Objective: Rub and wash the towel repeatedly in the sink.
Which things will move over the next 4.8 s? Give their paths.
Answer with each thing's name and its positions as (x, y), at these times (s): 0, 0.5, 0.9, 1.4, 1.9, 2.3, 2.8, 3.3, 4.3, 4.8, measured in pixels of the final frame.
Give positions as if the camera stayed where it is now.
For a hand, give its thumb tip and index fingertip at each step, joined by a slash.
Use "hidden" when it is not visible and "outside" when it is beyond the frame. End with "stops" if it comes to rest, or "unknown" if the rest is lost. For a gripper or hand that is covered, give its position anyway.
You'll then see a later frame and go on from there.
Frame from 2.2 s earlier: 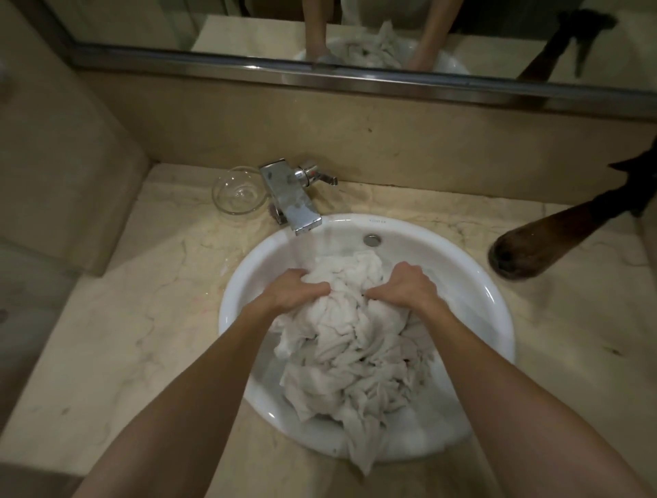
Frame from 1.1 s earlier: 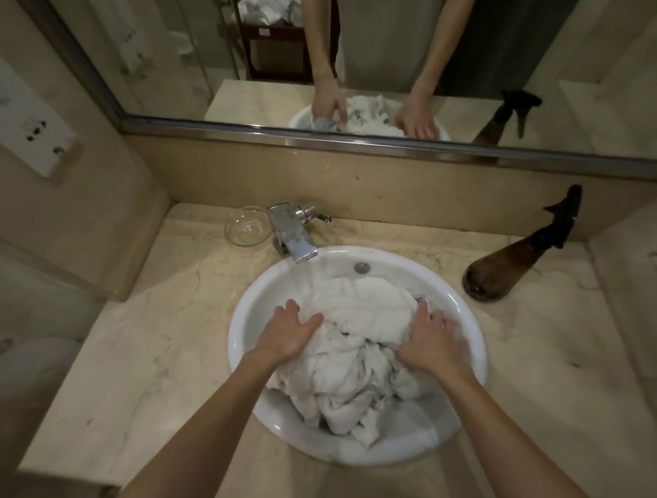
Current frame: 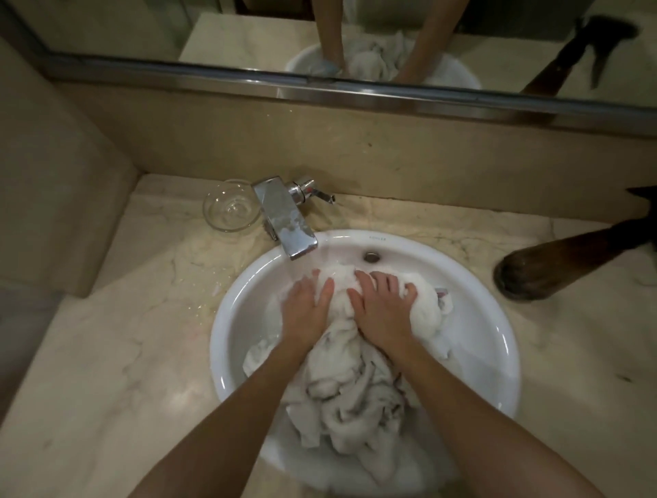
white towel: (347, 365) (356, 345) (351, 346) (355, 350) (353, 346) (356, 355) (354, 341) (355, 354) (355, 364) (356, 352)
left hand: (328, 281)/(320, 276) (342, 326)/(330, 307) (322, 309)/(328, 290) (355, 390)/(312, 354) (318, 388)/(319, 345) (287, 359)/(313, 336) (297, 407)/(302, 359) (351, 317)/(329, 273) (344, 322)/(315, 315) (360, 313)/(330, 280)
right hand: (355, 289)/(359, 276) (357, 349)/(353, 313) (339, 328)/(345, 304) (380, 397)/(368, 335) (403, 395)/(370, 334) (411, 343)/(394, 303) (367, 416)/(384, 367) (349, 309)/(360, 271) (344, 306)/(348, 305) (383, 306)/(396, 280)

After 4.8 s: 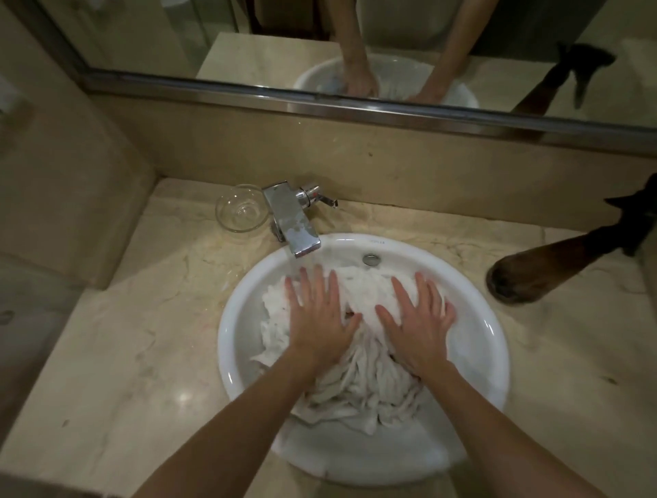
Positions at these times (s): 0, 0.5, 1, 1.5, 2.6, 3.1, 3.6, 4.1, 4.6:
white towel: (354, 349) (357, 355) (352, 356) (344, 361) (353, 344) (349, 346) (342, 363) (347, 362) (351, 347)
left hand: (359, 312)/(331, 280) (373, 310)/(363, 277) (371, 295)/(334, 298) (341, 307)/(323, 298) (350, 330)/(345, 301) (344, 321)/(292, 274) (318, 341)/(304, 328) (313, 314)/(285, 330) (352, 305)/(336, 276)
right hand: (380, 306)/(394, 282) (372, 307)/(385, 288) (381, 287)/(380, 291) (365, 293)/(371, 315) (355, 305)/(356, 284) (328, 336)/(384, 271) (364, 321)/(374, 316) (376, 315)/(386, 311) (354, 301)/(360, 277)

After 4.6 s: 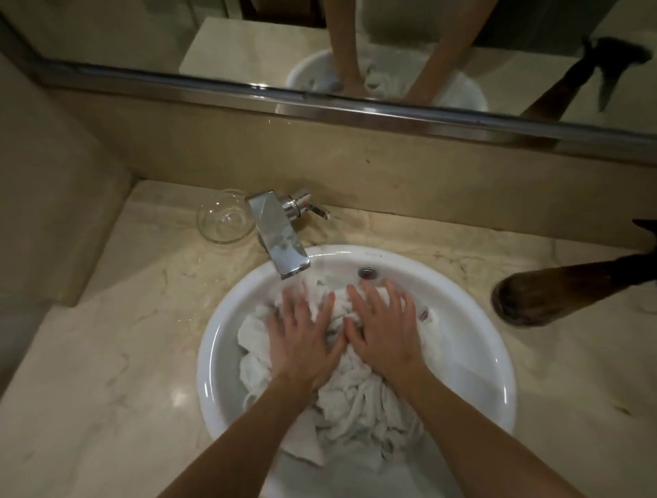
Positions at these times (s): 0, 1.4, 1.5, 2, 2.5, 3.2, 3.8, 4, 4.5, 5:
white towel: (345, 372) (344, 368) (343, 370) (338, 368) (341, 358) (351, 388) (342, 372) (343, 372) (343, 364) (343, 393)
left hand: (346, 327)/(330, 292) (329, 337)/(323, 298) (329, 336)/(324, 299) (386, 338)/(374, 299) (392, 310)/(382, 296) (357, 313)/(340, 343) (325, 329)/(293, 293) (340, 327)/(307, 290) (341, 299)/(322, 282) (325, 365)/(309, 309)
right hand: (349, 319)/(356, 292) (353, 331)/(361, 292) (352, 331)/(360, 293) (390, 341)/(402, 306) (401, 319)/(410, 309) (384, 316)/(360, 334) (372, 326)/(384, 293) (347, 335)/(377, 293) (348, 299)/(375, 295) (352, 343)/(370, 348)

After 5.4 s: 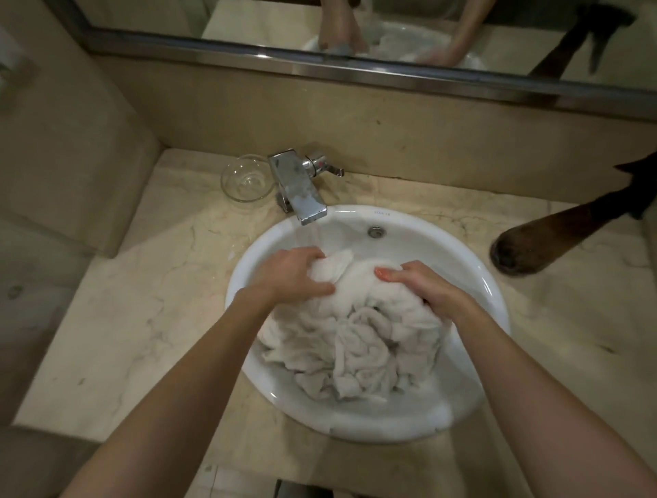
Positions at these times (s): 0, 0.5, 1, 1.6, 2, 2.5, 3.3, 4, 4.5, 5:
white towel: (352, 325) (354, 317) (355, 309) (356, 310) (354, 303) (358, 305) (337, 330) (367, 323) (352, 319) (347, 316)
left hand: (333, 285)/(325, 254) (356, 288)/(328, 255) (346, 275)/(330, 245) (325, 307)/(285, 280) (330, 293)/(305, 269) (329, 294)/(270, 279) (296, 309)/(295, 295) (390, 305)/(329, 298) (342, 286)/(334, 245) (341, 267)/(330, 247)
right hand: (370, 272)/(379, 286) (351, 311)/(368, 273) (358, 275)/(363, 249) (350, 348)/(353, 308) (339, 351)/(337, 310) (340, 302)/(349, 314) (370, 301)/(363, 306) (449, 292)/(451, 318) (368, 287)/(382, 267) (357, 266)/(373, 244)

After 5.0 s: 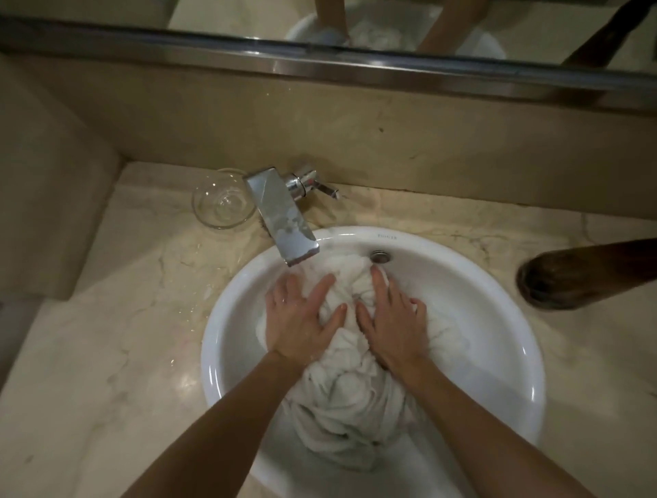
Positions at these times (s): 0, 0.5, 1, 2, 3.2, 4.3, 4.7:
white towel: (349, 361) (346, 374) (371, 395) (360, 370) (372, 398) (362, 355) (363, 372)
left hand: (339, 303)/(326, 276) (307, 322)/(297, 313) (352, 298)/(320, 329) (331, 285)/(324, 303) (334, 336)/(322, 340) (336, 283)/(330, 296) (356, 330)/(330, 296)
right hand: (359, 300)/(377, 270) (378, 301)/(383, 298) (425, 356)/(426, 358) (358, 276)/(380, 273) (373, 381)/(384, 328) (385, 276)/(388, 284) (381, 278)/(392, 295)

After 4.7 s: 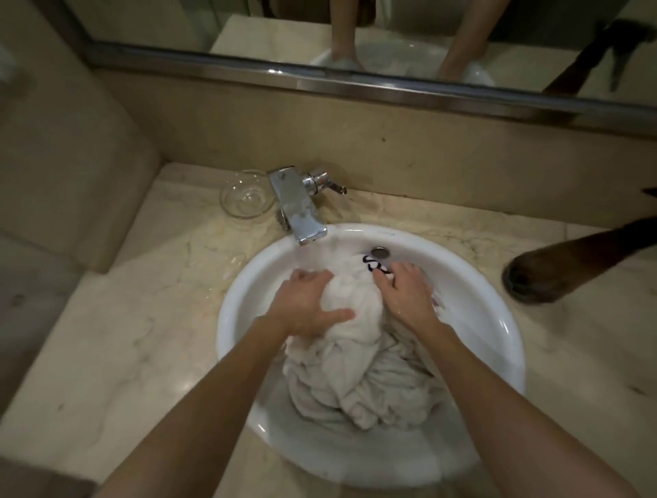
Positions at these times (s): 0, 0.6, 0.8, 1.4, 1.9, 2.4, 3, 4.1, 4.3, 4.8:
white towel: (359, 351) (369, 359) (365, 382) (359, 373) (358, 360) (357, 357) (379, 342) (366, 343) (355, 350) (354, 344)
left hand: (354, 310)/(333, 284) (323, 358)/(292, 332) (330, 418)/(331, 349) (370, 307)/(340, 307) (345, 276)/(336, 273) (357, 291)/(330, 312) (366, 302)/(333, 327) (351, 275)/(336, 271) (339, 306)/(334, 303) (322, 290)/(314, 237)
right hand: (379, 269)/(388, 285) (436, 294)/(418, 283) (396, 326)/(419, 345) (374, 298)/(397, 299) (383, 301)/(384, 311) (402, 273)/(415, 293) (426, 299)/(431, 291) (363, 278)/(368, 272) (355, 302)/(355, 278) (383, 287)/(386, 272)

